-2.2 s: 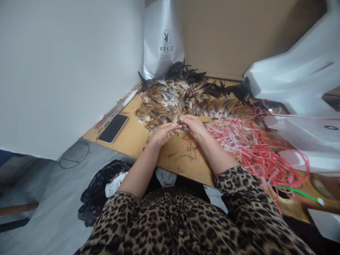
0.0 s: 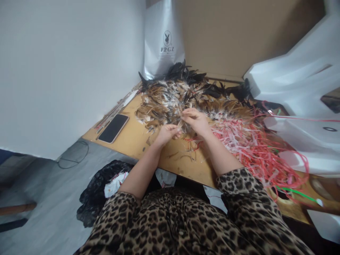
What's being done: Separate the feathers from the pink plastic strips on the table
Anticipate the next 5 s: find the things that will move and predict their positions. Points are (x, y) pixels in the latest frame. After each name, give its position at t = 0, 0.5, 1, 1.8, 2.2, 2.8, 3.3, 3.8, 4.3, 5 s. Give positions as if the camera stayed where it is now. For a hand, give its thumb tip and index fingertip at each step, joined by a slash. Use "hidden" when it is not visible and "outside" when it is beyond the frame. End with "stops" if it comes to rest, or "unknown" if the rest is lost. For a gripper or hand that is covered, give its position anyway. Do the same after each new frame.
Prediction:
small bunch of brown feathers: (175, 122) (176, 121) (175, 114) (179, 119) (179, 119) (180, 119) (181, 119) (174, 116) (166, 116) (166, 115)
left hand: (181, 129)/(180, 131) (177, 128)/(177, 127) (176, 123)/(176, 122) (179, 126)/(180, 126) (179, 128)/(180, 128) (180, 128)/(181, 129) (181, 128)/(182, 130) (176, 124)/(177, 125) (170, 120)/(171, 121) (170, 120)/(171, 121)
right hand: (182, 118)/(182, 118) (183, 120)/(183, 120) (179, 118)/(179, 122) (178, 122)/(181, 125) (177, 123)/(180, 126) (178, 123)/(180, 127) (177, 123)/(184, 127) (180, 121)/(181, 124) (177, 129)/(177, 131) (182, 128)/(182, 129)

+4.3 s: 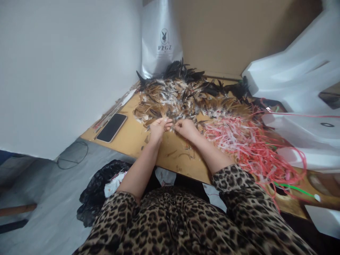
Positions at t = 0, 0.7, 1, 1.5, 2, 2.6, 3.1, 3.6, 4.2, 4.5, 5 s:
small bunch of brown feathers: (164, 114) (164, 114) (168, 115) (168, 115) (167, 114) (172, 116) (174, 117) (173, 117) (175, 117) stops
left hand: (168, 118)/(169, 119) (168, 119)/(169, 119) (171, 121)/(172, 121) (171, 121)/(172, 121) (171, 120)/(171, 120) (174, 121)/(174, 122) (176, 123)/(177, 124) (175, 123)/(175, 124) (176, 126)/(177, 124) (176, 125)/(177, 125) (179, 127)/(178, 128)
right hand: (175, 127)/(176, 129) (180, 127)/(180, 127) (181, 124)/(182, 123) (182, 122)/(183, 120) (180, 121)/(184, 122) (181, 123)/(184, 123) (178, 123)/(180, 124) (179, 118)/(179, 119) (177, 122)/(180, 123) stops

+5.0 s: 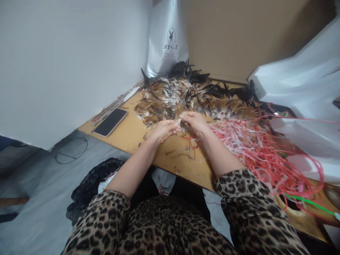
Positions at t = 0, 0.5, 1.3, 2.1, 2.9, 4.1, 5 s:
small bunch of brown feathers: (177, 114) (174, 115) (177, 115) (174, 114) (173, 112) (169, 110) (173, 111)
pale tan feather: (180, 118) (182, 115) (179, 120) (179, 116) (177, 117) (174, 113) hidden
left hand: (180, 124)/(179, 125) (175, 122)/(176, 122) (178, 123)/(178, 124) (176, 121)/(177, 122) (176, 120)/(175, 121) (173, 117)/(172, 117) (173, 119)/(174, 118)

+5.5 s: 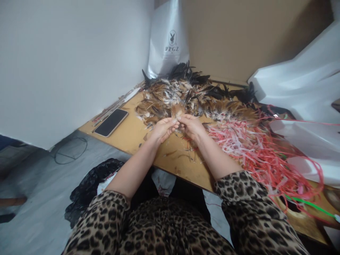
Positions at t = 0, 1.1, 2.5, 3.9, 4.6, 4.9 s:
small bunch of brown feathers: (177, 112) (179, 114) (173, 115) (179, 113) (165, 110) (165, 110)
left hand: (177, 121)/(177, 121) (179, 125)/(180, 126) (175, 121)/(176, 121) (180, 124)/(180, 125) (168, 116)/(169, 115) (169, 116)/(170, 116)
right hand: (177, 118)/(180, 120) (177, 119)/(179, 121) (174, 123)/(177, 122) (177, 119)/(180, 121) (179, 125)/(178, 125) (180, 123)/(181, 124)

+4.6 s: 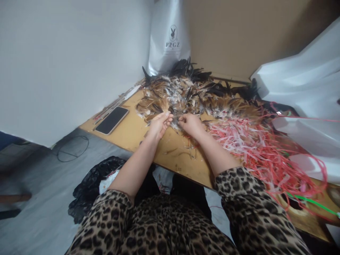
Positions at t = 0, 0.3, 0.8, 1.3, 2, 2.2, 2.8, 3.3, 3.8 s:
small bunch of brown feathers: (166, 108) (166, 107) (173, 111) (173, 111) (175, 111) (165, 108) (163, 108) (168, 111) (170, 112)
dark gray-brown feather: (178, 117) (178, 115) (180, 110) (181, 110) hidden hidden hidden hidden hidden
gray and white feather: hidden hidden hidden hidden hidden hidden (175, 122) (178, 117) (180, 114)
left hand: (169, 113)/(170, 113) (169, 114)/(171, 113) (175, 119)/(177, 118) (176, 120)/(176, 119) (179, 120)/(178, 122) (170, 113)/(170, 115) (167, 112)/(167, 113) (172, 116)/(173, 117) (174, 119)/(175, 118)
right hand: (179, 123)/(178, 122) (181, 120)/(181, 122) (179, 115)/(181, 117) (178, 115)/(180, 117) (179, 114)/(181, 117) (178, 117)/(179, 118) (179, 125)/(178, 127) (182, 116)/(183, 117) (183, 112)/(185, 114)

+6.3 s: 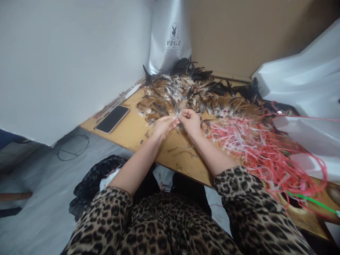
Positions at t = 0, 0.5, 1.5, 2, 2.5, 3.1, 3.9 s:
small bunch of brown feathers: (172, 110) (175, 109) (178, 108) (180, 108) (178, 108) (177, 109) (172, 109)

